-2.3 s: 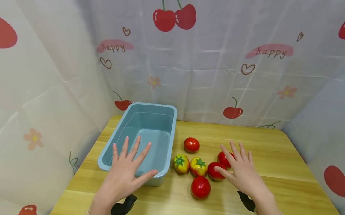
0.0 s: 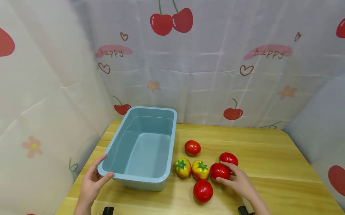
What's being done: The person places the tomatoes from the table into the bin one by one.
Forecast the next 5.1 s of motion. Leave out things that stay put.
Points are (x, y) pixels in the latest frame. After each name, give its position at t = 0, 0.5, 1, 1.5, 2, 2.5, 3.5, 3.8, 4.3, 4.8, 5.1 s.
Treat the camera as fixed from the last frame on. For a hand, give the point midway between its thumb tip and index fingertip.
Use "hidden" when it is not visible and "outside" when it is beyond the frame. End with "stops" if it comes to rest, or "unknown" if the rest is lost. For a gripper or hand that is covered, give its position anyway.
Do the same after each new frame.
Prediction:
red and yellow tomato: (220, 172) (218, 162) (209, 151) (194, 141) (177, 137) (161, 140) (156, 150) (156, 172) stops
right hand: (219, 169) (218, 160) (209, 149) (196, 139) (178, 135) (162, 138) (156, 148) (158, 147) (171, 146) (191, 149) (201, 157)

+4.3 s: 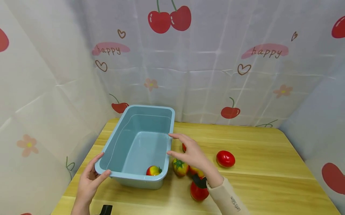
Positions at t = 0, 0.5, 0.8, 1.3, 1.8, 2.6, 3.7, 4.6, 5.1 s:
red and yellow tomato: (199, 191) (199, 191) (199, 191) (199, 191) (201, 187) (200, 187) (197, 166) (186, 146) (171, 139)
right hand: (169, 144) (188, 147) (199, 155) (202, 175) (201, 185) (200, 184) (199, 163) (188, 143) (173, 136)

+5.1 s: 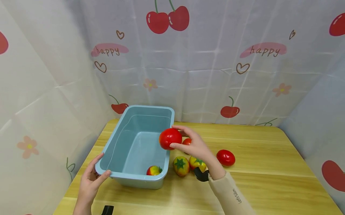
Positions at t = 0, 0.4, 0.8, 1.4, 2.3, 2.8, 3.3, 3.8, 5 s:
red and yellow tomato: (170, 139) (160, 141) (156, 145) (151, 133) stops
red and yellow tomato: (197, 164) (197, 164) (197, 164) (197, 164) (197, 164) (197, 164) (196, 161) (196, 158) (186, 139)
right hand: (173, 136) (162, 138) (158, 140) (165, 139) (191, 144) (195, 155) (195, 160) (195, 157) (185, 137)

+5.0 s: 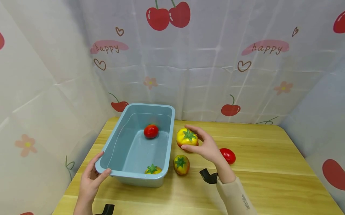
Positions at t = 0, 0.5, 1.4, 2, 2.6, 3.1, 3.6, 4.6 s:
red and yellow tomato: (187, 139) (175, 137) (161, 146) (146, 148) stops
red and yellow tomato: (181, 165) (181, 165) (181, 165) (181, 165) (181, 165) (181, 165) (181, 163) (183, 154)
right hand: (185, 136) (173, 135) (158, 144) (169, 142) (177, 147) (178, 158) (179, 161) (183, 152)

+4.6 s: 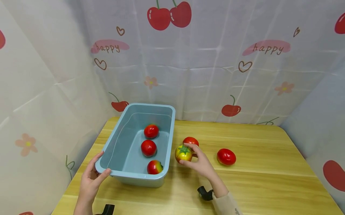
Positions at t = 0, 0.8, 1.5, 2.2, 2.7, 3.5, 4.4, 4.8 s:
red and yellow tomato: (183, 154) (181, 141) (169, 139) (120, 168) stops
right hand: (183, 152) (183, 139) (171, 137) (166, 142) (179, 137) (188, 133) (190, 140) (190, 139)

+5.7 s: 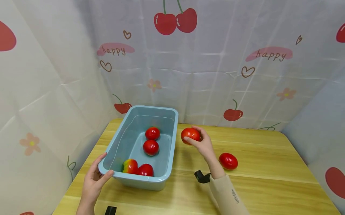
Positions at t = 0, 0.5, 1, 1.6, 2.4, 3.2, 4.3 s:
red and yellow tomato: (190, 136) (187, 136) (179, 139) (164, 148) (159, 166) stops
right hand: (190, 132) (186, 132) (177, 137) (162, 145) (176, 142) (204, 143) (229, 150)

